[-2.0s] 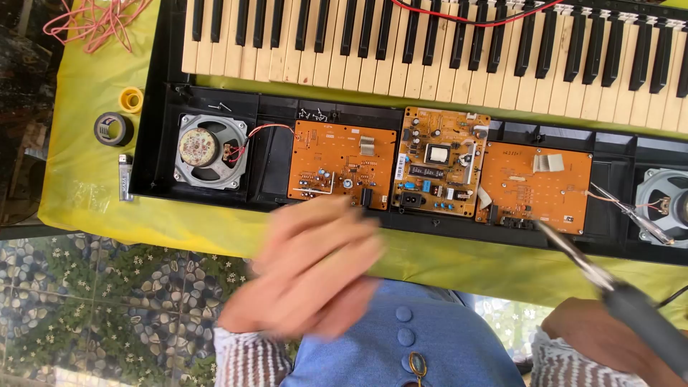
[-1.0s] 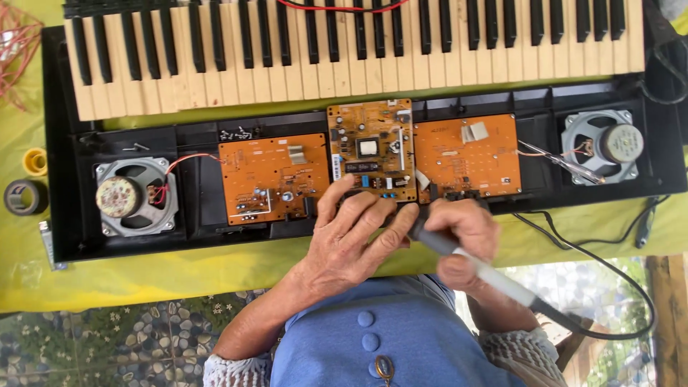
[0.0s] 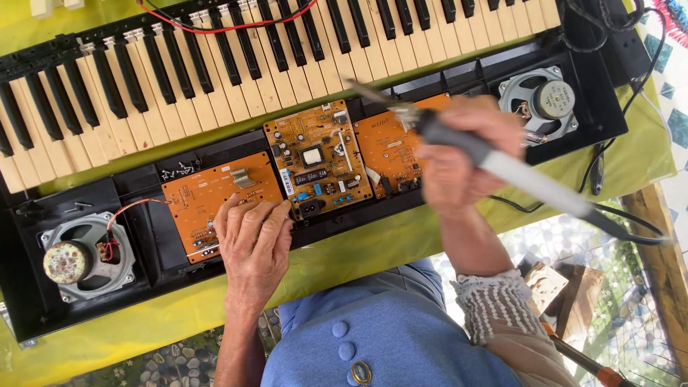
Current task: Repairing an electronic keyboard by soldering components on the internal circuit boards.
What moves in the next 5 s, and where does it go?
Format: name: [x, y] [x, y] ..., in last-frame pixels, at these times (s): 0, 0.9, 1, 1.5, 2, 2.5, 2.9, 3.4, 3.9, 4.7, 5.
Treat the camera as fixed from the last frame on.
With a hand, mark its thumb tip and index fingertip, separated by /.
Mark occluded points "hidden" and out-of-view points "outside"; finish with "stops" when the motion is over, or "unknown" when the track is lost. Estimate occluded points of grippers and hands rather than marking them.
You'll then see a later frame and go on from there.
white and grey soldering iron: [497, 163] [312, 140] [308, 146] [328, 131] [347, 118] [341, 126] [341, 128] [336, 132] [335, 127] [332, 137] [348, 134]
left hand: [283, 215]/[287, 204] [232, 147]/[240, 146] [239, 146]/[245, 145] [264, 145]/[263, 141] [261, 139]/[262, 138] [281, 200]/[262, 179] [321, 208]/[286, 172] [322, 204]/[286, 167] [316, 202]/[284, 164] stops
right hand: [442, 149]/[457, 125] [270, 144]/[271, 133] [268, 148]/[269, 138] [287, 133]/[290, 128] [307, 119]/[311, 117] [304, 131]/[308, 134] [305, 126]/[310, 130] [292, 122]/[306, 129] [288, 127]/[298, 128] [288, 130]/[296, 135] [297, 124]/[302, 129]

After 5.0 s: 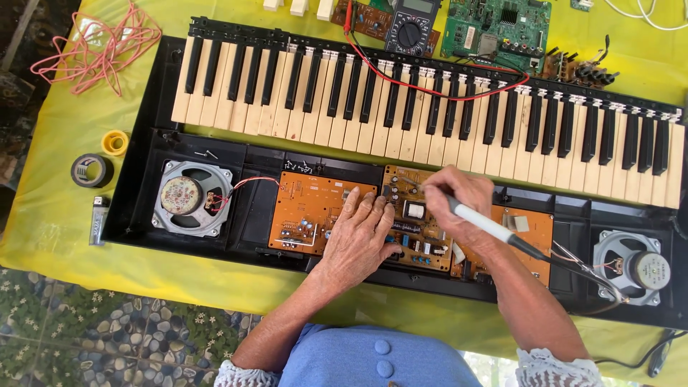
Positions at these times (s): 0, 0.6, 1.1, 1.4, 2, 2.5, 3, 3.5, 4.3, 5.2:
white and grey soldering iron: [466, 213] [455, 205] [465, 200] [456, 208] [459, 201] [462, 199] [465, 195] [463, 199] [459, 200] [451, 202]
right hand: [424, 183]/[425, 189] [423, 178]/[425, 185] [427, 177]/[429, 186] [409, 194]/[420, 190] [414, 185]/[416, 187] [416, 182]/[420, 189] [418, 183]/[424, 189] [419, 184]/[424, 190] [414, 188]/[423, 194] [410, 195]/[419, 194]

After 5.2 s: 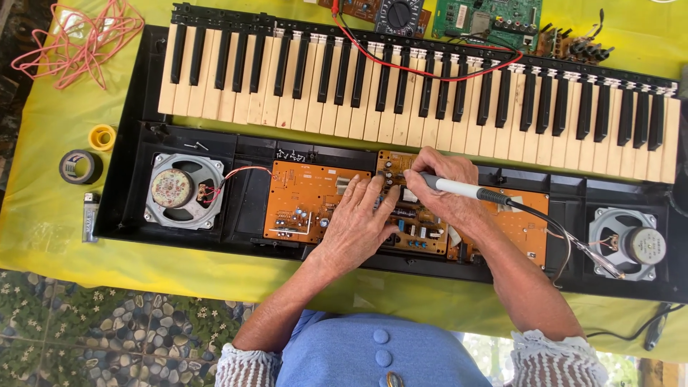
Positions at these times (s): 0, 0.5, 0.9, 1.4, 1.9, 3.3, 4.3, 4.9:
white and grey soldering iron: [446, 185] [448, 171] [448, 171] [458, 154] [451, 157] [448, 161] stops
right hand: [405, 179]/[414, 179] [407, 185]/[417, 166] [415, 172]/[418, 164] [425, 155]/[430, 149] [420, 159]/[422, 144] [415, 159]/[418, 150] [417, 154]/[421, 150] [415, 153]/[418, 156]

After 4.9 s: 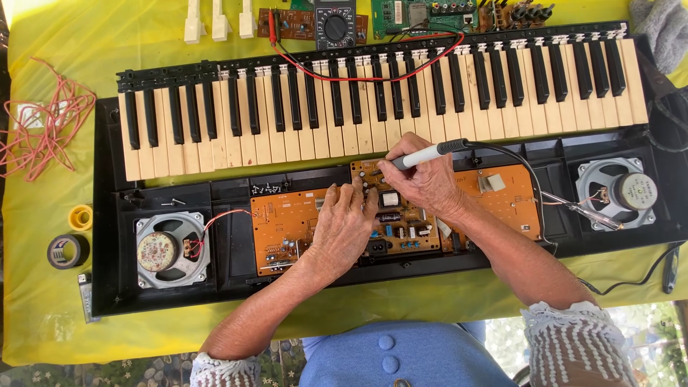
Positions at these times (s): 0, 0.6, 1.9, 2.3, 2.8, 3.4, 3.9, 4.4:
white and grey soldering iron: [413, 159] [429, 155] [413, 163] [429, 163] [425, 155] [418, 161] [423, 158] [425, 158]
right hand: [381, 159]/[385, 161] [393, 154]/[400, 155] [385, 162]/[388, 162] [395, 159]/[400, 160] [396, 158]/[396, 159] [384, 159]/[391, 164] stops

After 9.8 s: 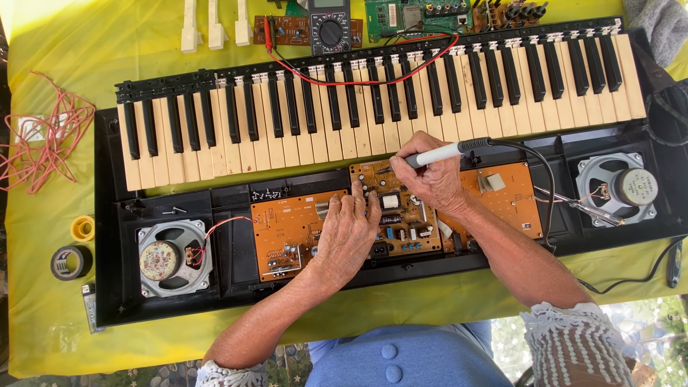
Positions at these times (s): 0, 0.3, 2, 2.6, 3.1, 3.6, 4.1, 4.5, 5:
white and grey soldering iron: [427, 157] [427, 156] [428, 148] [426, 153] [412, 159] [417, 166] [441, 135] [438, 139] [434, 143]
right hand: [393, 155]/[397, 161] [393, 148]/[404, 166] [397, 154]/[405, 157] [393, 156]/[399, 159] [386, 164]/[386, 163] [391, 177]/[395, 169] [412, 147]/[418, 138] [407, 143]/[413, 137] [403, 143]/[409, 138]

